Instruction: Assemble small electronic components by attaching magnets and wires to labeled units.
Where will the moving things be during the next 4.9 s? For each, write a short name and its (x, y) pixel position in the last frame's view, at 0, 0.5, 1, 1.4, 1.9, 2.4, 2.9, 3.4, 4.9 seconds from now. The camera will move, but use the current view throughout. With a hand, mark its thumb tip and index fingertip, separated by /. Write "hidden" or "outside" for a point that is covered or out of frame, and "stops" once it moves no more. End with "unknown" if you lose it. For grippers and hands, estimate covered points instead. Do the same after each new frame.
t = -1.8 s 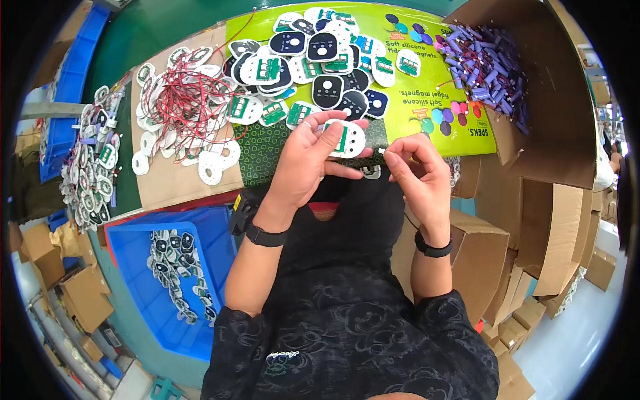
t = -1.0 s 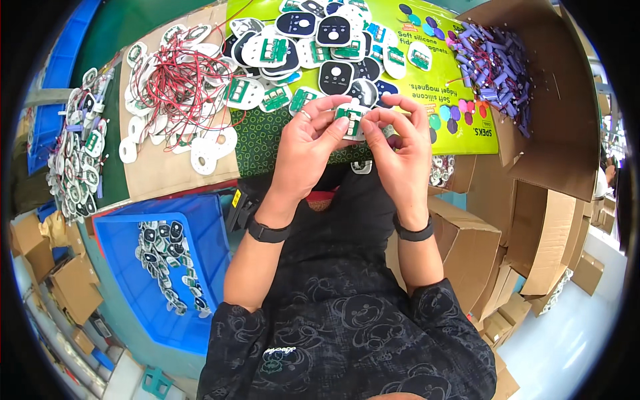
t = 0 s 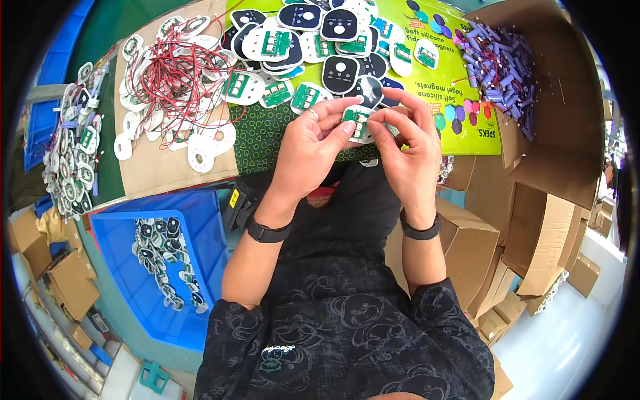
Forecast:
white panel with green circuit board: (358, 123) (362, 124) (373, 131) (372, 131) (372, 130) (370, 131) (371, 131) (370, 130) (364, 121)
white LED disc with red wire: (369, 162) (374, 160) (368, 163) (377, 162) (368, 162) (369, 162) (370, 161) (367, 161) (356, 162)
purple battery with wire: hidden hidden hidden hidden (488, 82) (521, 88) (497, 113) (463, 128) hidden
right hand: (373, 126)/(376, 118) (376, 126)/(376, 119) (456, 112)/(458, 101) (437, 115)/(444, 104) (476, 81)/(484, 76) (509, 92)/(509, 77) (487, 106)/(491, 104) (452, 130)/(454, 123) (375, 140)/(376, 130)

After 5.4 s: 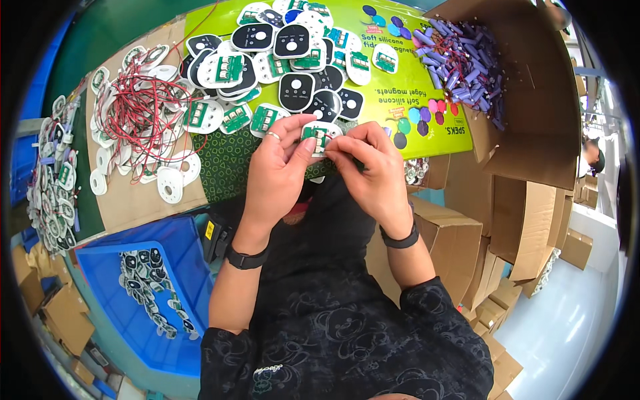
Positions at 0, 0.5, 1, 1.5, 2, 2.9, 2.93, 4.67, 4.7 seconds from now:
white panel with green circuit board: (320, 138) (317, 138) (322, 157) hidden hidden outside stops
white LED disc with red wire: (317, 179) (321, 181) (370, 175) (421, 170) outside outside stops
purple battery with wire: hidden hidden (380, 170) (381, 93) outside outside stops
left hand: (312, 140)/(314, 118) (311, 139)/(313, 119) (316, 162)/(316, 140) unknown
right hand: (334, 155)/(334, 145) (330, 153)/(329, 144) (370, 153)/(369, 142) (384, 113)/(384, 107) (376, 117)/(379, 110) (371, 119)/(376, 111) (372, 119)/(376, 111) (416, 72)/(426, 55) (404, 81)/(423, 61)

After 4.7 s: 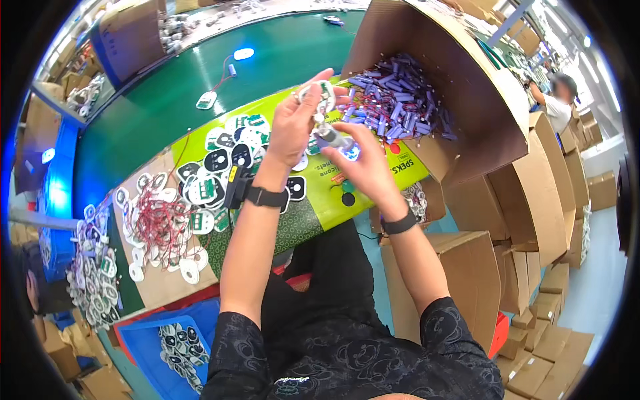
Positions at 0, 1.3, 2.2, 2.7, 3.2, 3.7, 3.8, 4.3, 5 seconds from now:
circuit panel with pump motor assembly: (322, 118) (297, 125) (296, 137) (288, 148) (294, 143) (309, 150) stops
white LED disc with red wire: (349, 151) hidden hidden hidden (331, 157) hidden hidden hidden (334, 162)
left hand: (318, 86)/(334, 76) (285, 95)/(313, 91) (287, 96)/(315, 97) (287, 102)/(318, 106) (282, 97)/(312, 98) (292, 100)/(314, 104) (293, 102)/(316, 107) (287, 106)/(310, 111) (288, 99)/(318, 102)
right hand: (326, 153)/(337, 129) (314, 143)/(320, 123) (303, 169)/(308, 154) (302, 140)/(303, 135) (316, 128)/(318, 131) (323, 106)/(313, 113) (325, 104)/(311, 112) (318, 112)/(305, 122) (346, 137)/(345, 128)

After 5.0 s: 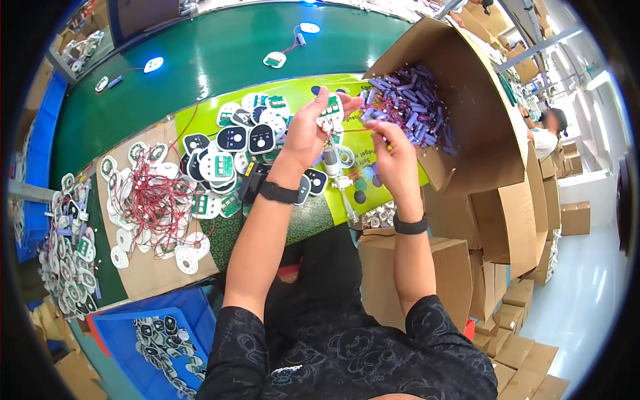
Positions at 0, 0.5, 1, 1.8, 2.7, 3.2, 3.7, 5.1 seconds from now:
circuit panel with pump motor assembly: (331, 140) (326, 133) (319, 132) (309, 134) (332, 143) (342, 168) (359, 126) hidden
white LED disc with red wire: (344, 157) (388, 154) (458, 208) hidden hidden hidden hidden hidden
left hand: (320, 87)/(349, 97) (306, 80)/(339, 90) (292, 78)/(324, 84) (284, 79)/(315, 84) (318, 91)/(347, 99) (350, 111)/(358, 108) (357, 100)/(371, 115) (360, 96)/(369, 106)
right hand: (369, 137)/(368, 127) (389, 156)/(396, 151) (462, 211)/(460, 205) (422, 226)/(424, 225) (375, 144)/(379, 131) (302, 116)/(291, 102) (183, 145)/(177, 141) unknown

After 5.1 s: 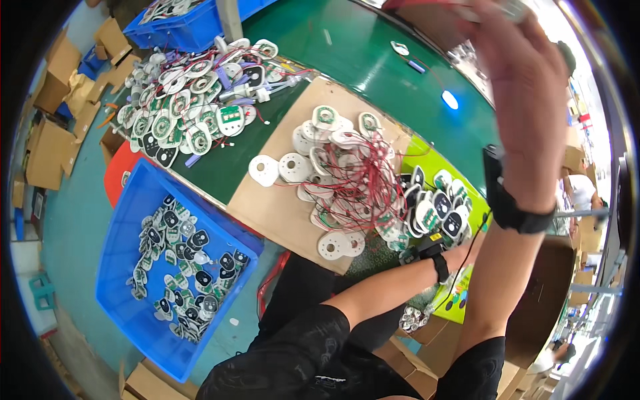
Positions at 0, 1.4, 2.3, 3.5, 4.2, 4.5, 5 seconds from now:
circuit panel with pump motor assembly: hidden (457, 256) (461, 255) (466, 258) (469, 260) (471, 264) (537, 226)
white LED disc with red wire: (505, 10) hidden hidden (465, 288) (473, 296) (472, 298) (510, 244)
left hand: (501, 243)/(497, 252) (486, 219)/(489, 231) (486, 227)/(484, 234) (488, 236)/(488, 227) (491, 243)/(493, 234) (494, 247)/(495, 236) (577, 216)/(574, 208)
right hand: outside (484, 241)/(490, 236) (482, 247)/(483, 246) (488, 247)/(491, 245) (497, 258)/(501, 252) (484, 295)/(482, 289) (481, 292)/(476, 285)

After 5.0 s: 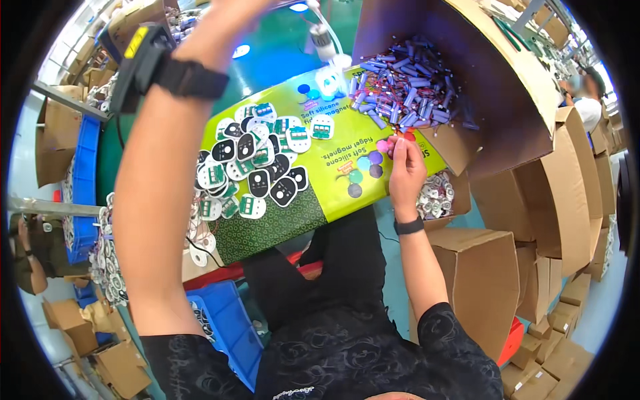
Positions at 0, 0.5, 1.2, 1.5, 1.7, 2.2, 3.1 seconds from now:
circuit panel with pump motor assembly: (321, 36) (266, 43) (262, 64) (263, 63) (264, 63) (268, 64) (283, 48)
white LED disc with red wire: (330, 82) (252, 50) (258, 49) (260, 47) (261, 46) (265, 44) (279, 35)
left hand: outside (248, 16)/(245, 14) (228, 52)/(226, 50) (230, 52)/(227, 51) (229, 53)/(228, 51) (230, 54)/(229, 53) (285, 86)/(278, 68)
right hand: (401, 143)/(391, 142) (388, 151)/(386, 149) stops

